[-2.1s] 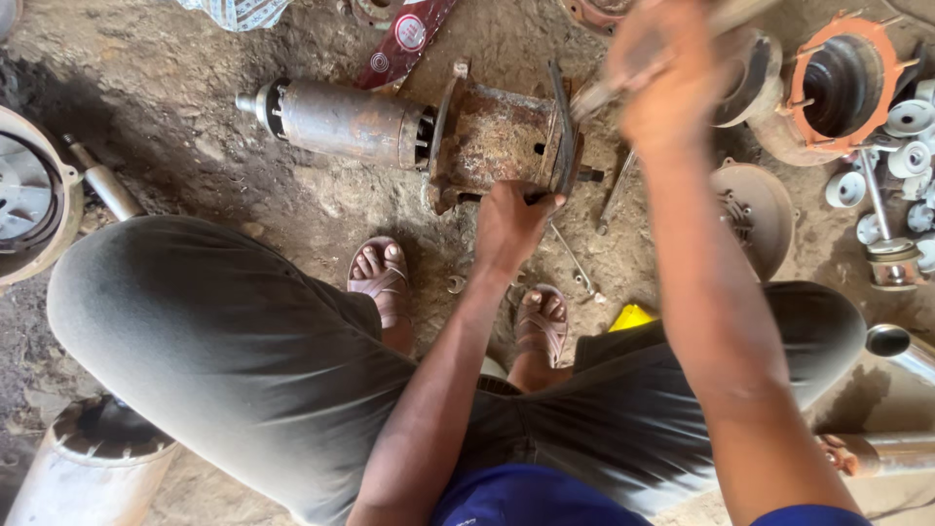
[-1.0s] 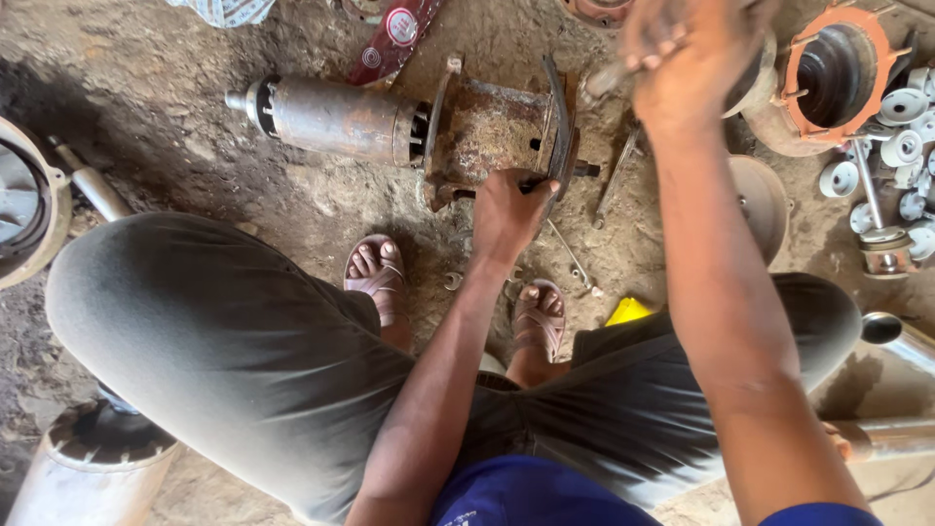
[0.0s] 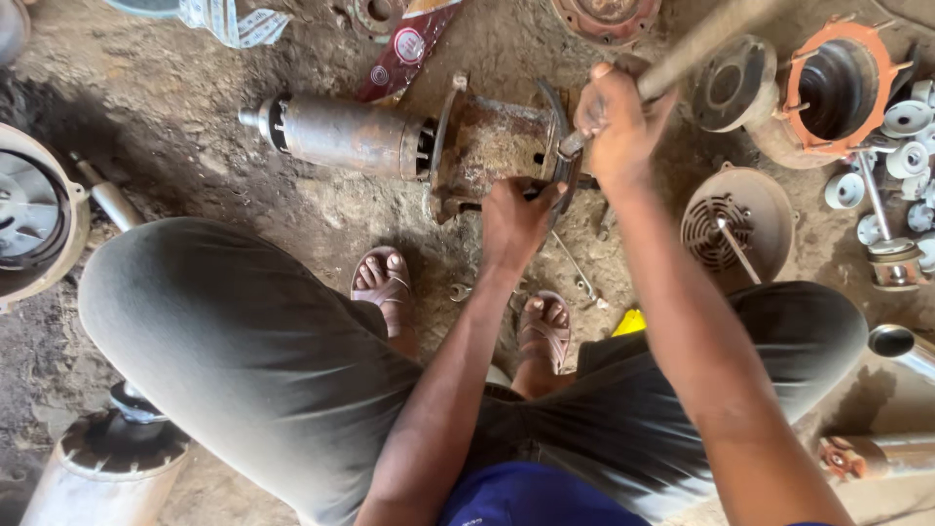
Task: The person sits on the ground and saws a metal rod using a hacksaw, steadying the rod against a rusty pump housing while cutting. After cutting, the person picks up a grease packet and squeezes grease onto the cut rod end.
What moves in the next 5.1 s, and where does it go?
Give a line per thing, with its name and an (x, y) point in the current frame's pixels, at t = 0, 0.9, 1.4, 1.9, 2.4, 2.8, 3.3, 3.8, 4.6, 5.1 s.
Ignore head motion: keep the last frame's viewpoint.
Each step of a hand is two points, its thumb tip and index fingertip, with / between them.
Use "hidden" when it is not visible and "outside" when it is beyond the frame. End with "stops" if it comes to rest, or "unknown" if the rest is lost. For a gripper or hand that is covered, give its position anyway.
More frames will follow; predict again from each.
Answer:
wooden-handled hammer: (687, 56) (730, 16) (733, 5) (657, 20) (649, 24) (642, 17) (695, 26) (724, 13) (721, 24) (658, 39)
left hand: (557, 187)/(551, 193) (562, 193)/(553, 209) (563, 194)/(554, 212) (542, 208)/(542, 228) (550, 199)/(549, 218) (560, 201)/(551, 227) (561, 186)/(554, 212) (563, 190)/(555, 213) stops
right hand: (619, 55)/(630, 62) (664, 20)/(652, 31) (649, 10)/(639, 21) (596, 17)/(606, 47) (590, 29)/(593, 39) (594, 15)/(602, 25) (639, 17)/(637, 38) (629, 11)/(655, 6) (652, 6)/(648, 9) (611, 35)/(629, 19)

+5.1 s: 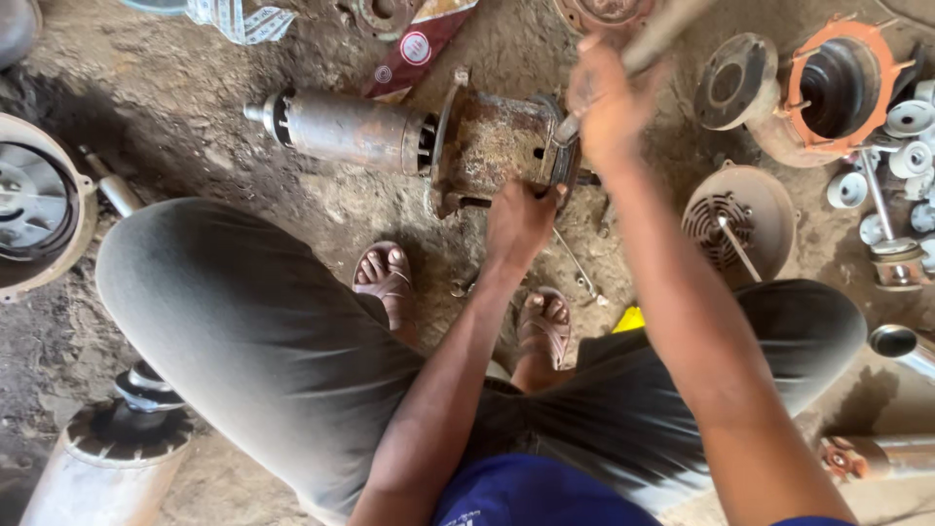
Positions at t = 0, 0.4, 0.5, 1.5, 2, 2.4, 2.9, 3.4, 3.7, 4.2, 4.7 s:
wooden-handled hammer: (657, 35) (683, 31) (658, 21) (657, 36) (655, 34) (680, 47) (657, 30) (581, 92) (672, 40) (658, 33) (655, 34)
left hand: (557, 190)/(552, 216) (567, 181)/(560, 210) (565, 178)/(558, 204) (564, 197)/(557, 226) (561, 191)/(560, 213) (566, 193)/(563, 219) (565, 189)/(565, 212) (574, 187)/(568, 209) (574, 180)/(571, 203) (571, 190)/(562, 212) (569, 191)/(563, 217)
right hand: (611, 31)/(629, 15) (622, 20)/(628, 55) (602, 24)/(611, 47) (606, 37)/(652, 1) (609, 17)/(615, 27) (630, 29)/(635, 45) (610, 16)/(623, 20) outside (618, 32)/(618, 47) (621, 2)/(624, 19) (601, 37)/(608, 35)

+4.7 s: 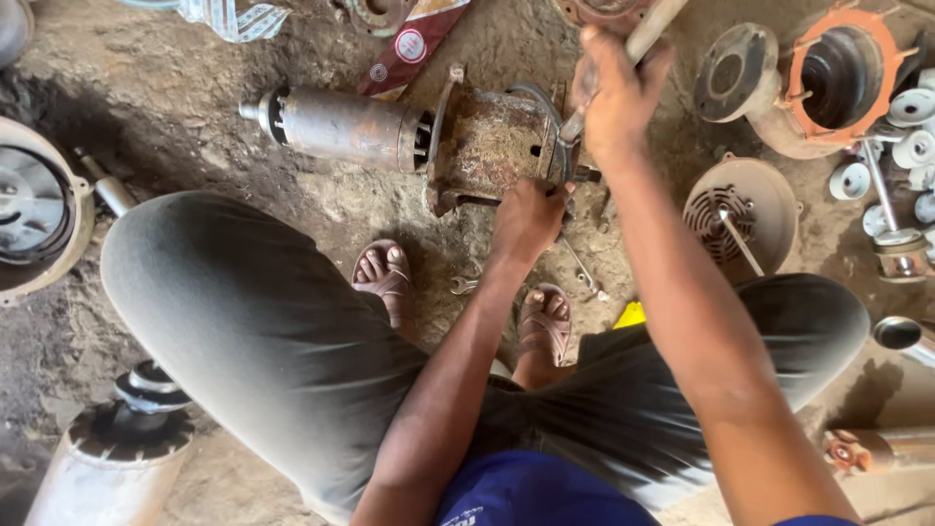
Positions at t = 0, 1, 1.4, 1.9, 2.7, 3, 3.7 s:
wooden-handled hammer: (653, 25) (591, 82) (597, 91) (682, 32) (711, 22) (653, 37) (593, 86)
right hand: (598, 29)/(605, 27) outside/(641, 21) (635, 17)/(640, 24) (627, 15)/(643, 8) (664, 9)/(663, 9) (593, 27)/(594, 40) (639, 9)/(633, 28)

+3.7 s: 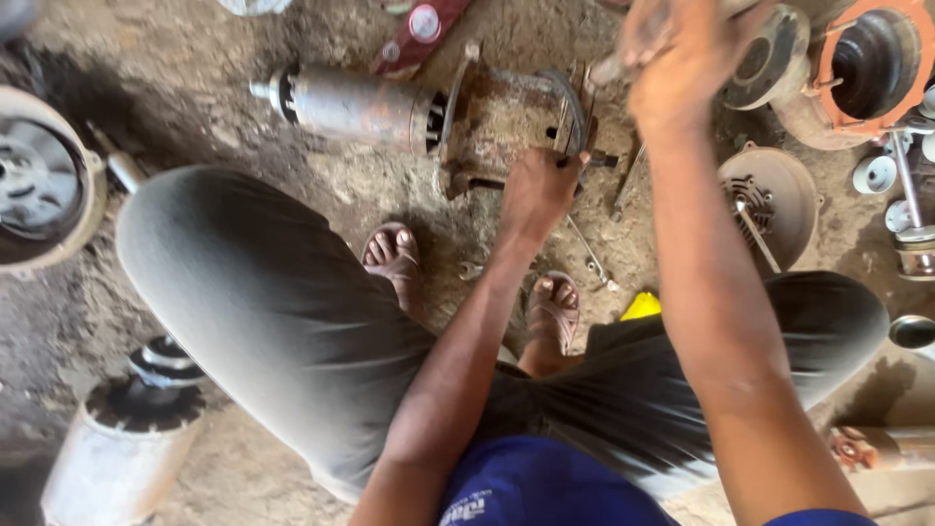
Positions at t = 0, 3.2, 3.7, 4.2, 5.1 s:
wooden-handled hammer: (614, 69) (665, 1) outside (622, 38) outside
right hand: outside/(658, 7) outside outside outside outside

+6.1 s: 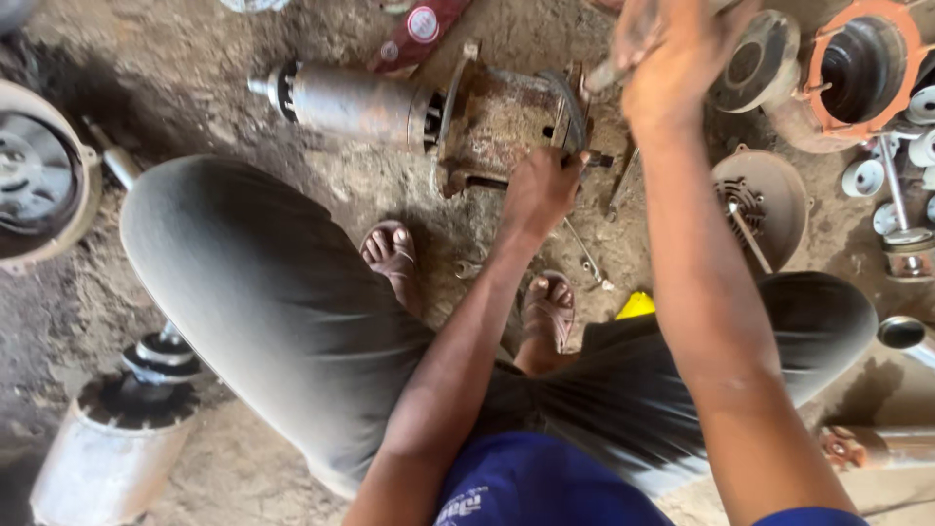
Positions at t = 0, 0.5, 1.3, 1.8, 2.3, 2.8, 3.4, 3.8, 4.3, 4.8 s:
wooden-handled hammer: (611, 70) outside outside (881, 127) (899, 30) outside (757, 19) (767, 6) (735, 33) (719, 43)
dark flexible rod-like strip: (577, 127) (569, 170) (546, 136) (544, 143) (558, 130) (567, 136) (570, 136) (569, 132) (571, 136) (573, 141)
left hand: (589, 150)/(575, 181) (546, 83)/(589, 31) (539, 161)/(538, 157) (534, 168)/(529, 160) (548, 168)/(539, 172) (556, 177)/(549, 174) (562, 175)/(557, 173) (562, 169)/(557, 177) (563, 173)/(562, 184) (568, 171)/(568, 182)
right hand: outside (604, 15)/(612, 50) (884, 103)/(835, 158) (746, 133)/(739, 155) (776, 22)/(744, 78) (669, 8)/(662, 36) (642, 33)/(643, 45) (654, 20)/(652, 26) (628, 43)/(630, 74) (622, 54)/(633, 51)

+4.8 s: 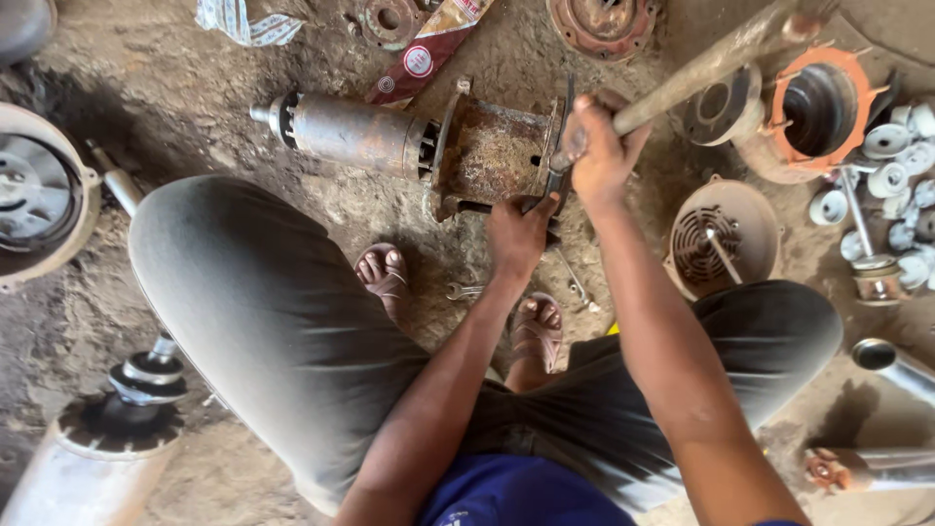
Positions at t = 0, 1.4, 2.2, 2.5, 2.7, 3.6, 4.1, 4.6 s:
wooden-handled hammer: (687, 83) (688, 58) (714, 69) (662, 85) (735, 80) (754, 51) (747, 68) (720, 91)
right hand: (601, 92)/(611, 89) (611, 69)/(618, 68) (632, 77)/(629, 90) (589, 88)/(599, 103) (623, 80)/(627, 85) (658, 51)/(651, 57) (636, 59)/(648, 56) (624, 83)/(638, 77)

